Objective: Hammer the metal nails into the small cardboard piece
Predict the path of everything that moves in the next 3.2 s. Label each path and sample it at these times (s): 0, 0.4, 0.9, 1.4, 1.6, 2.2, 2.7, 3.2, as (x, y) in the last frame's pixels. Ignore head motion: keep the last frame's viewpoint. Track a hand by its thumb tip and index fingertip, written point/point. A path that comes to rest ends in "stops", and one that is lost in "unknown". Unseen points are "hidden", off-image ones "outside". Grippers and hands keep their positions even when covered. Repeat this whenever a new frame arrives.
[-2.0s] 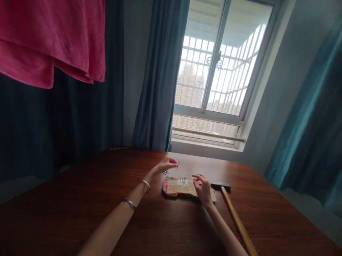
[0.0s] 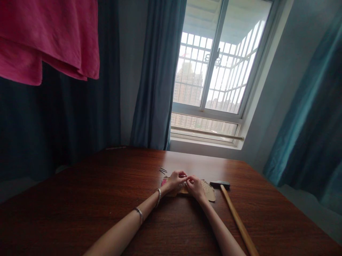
hammer with wooden handle: (233, 211) (233, 211) (233, 211) (233, 209) (230, 205) (203, 196) stops
right hand: (188, 180)/(185, 180) (192, 178)/(189, 177) (246, 227)/(246, 223) (238, 227)/(238, 227) (235, 221)/(236, 219) (212, 215)/(206, 209) stops

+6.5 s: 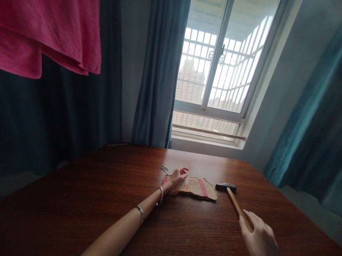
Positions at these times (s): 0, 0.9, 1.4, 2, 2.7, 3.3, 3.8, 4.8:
metal nail: (164, 170) (164, 170) (162, 169) (189, 167) (193, 169) (190, 177) stops
left hand: (186, 176)/(189, 171) (163, 170)/(161, 169) (161, 169)/(159, 169) (190, 167)/(189, 168) (190, 165)/(190, 167) (188, 168)/(189, 171) (188, 173)/(190, 172) (190, 176)/(190, 176)
right hand: (242, 218)/(244, 212) (198, 174)/(198, 176) (201, 173)/(199, 173) (192, 167)/(189, 166) (195, 167)/(193, 166) (190, 175)/(188, 175) (190, 175)/(188, 175) (190, 178)/(187, 179)

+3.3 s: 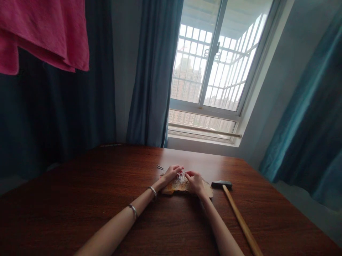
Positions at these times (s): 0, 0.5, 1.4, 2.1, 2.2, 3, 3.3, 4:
hammer with wooden handle: (236, 210) (236, 210) (236, 210) (236, 210) (236, 211) (209, 195) (204, 195) (203, 195)
left hand: (183, 167)/(185, 170) (184, 172)/(185, 171) (186, 175)/(185, 175) stops
right hand: (186, 173)/(184, 174) (186, 173)/(184, 174) (185, 177)/(183, 178) (242, 224)/(246, 221) (243, 232)/(247, 227) (217, 209)/(213, 200) (209, 208)/(207, 198) (209, 208)/(207, 198)

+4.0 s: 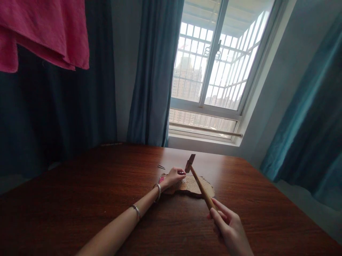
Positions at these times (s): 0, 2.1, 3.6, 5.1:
hammer with wooden handle: (206, 195) (239, 210) stops
metal nail: (161, 168) (161, 168) (172, 161) (189, 175)
left hand: (185, 176)/(186, 176) (186, 169)/(186, 169) (172, 161)/(171, 163) (183, 165)/(185, 168)
right hand: (211, 207)/(209, 198) (246, 227)/(245, 219) (196, 169)/(193, 168) (190, 175)/(188, 175)

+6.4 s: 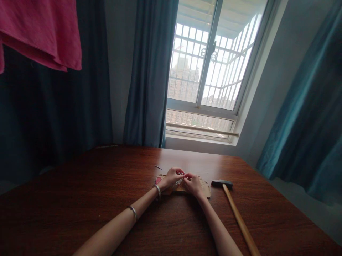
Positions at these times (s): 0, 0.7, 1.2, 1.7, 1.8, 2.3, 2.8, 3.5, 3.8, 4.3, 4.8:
hammer with wooden handle: (236, 210) (235, 210) (231, 204) (201, 194) stops
right hand: (185, 178)/(183, 179) (241, 226)/(244, 224) (236, 221)/(237, 223) (208, 207)/(204, 203) (206, 207)/(202, 205) (208, 207)/(203, 206) (206, 206)/(202, 206) (206, 206)/(201, 206) (205, 205)/(201, 205) (206, 205)/(202, 207) (207, 206)/(202, 203)

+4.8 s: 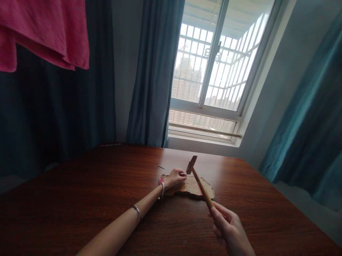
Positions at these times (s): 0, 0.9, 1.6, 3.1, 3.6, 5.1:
hammer with wooden handle: (206, 195) (240, 209) stops
metal nail: (161, 167) (161, 167) (161, 167) (164, 165) (187, 164) (188, 176)
left hand: (186, 178)/(186, 178) (187, 178)/(186, 178) (178, 158)/(180, 163) (163, 168)/(162, 167) (185, 167)/(185, 168) (188, 176)/(189, 173)
right hand: (213, 208)/(207, 205) (249, 229)/(248, 231) (249, 231)/(247, 225) (205, 169)/(203, 169) (190, 166)/(188, 165) (188, 176)/(186, 175)

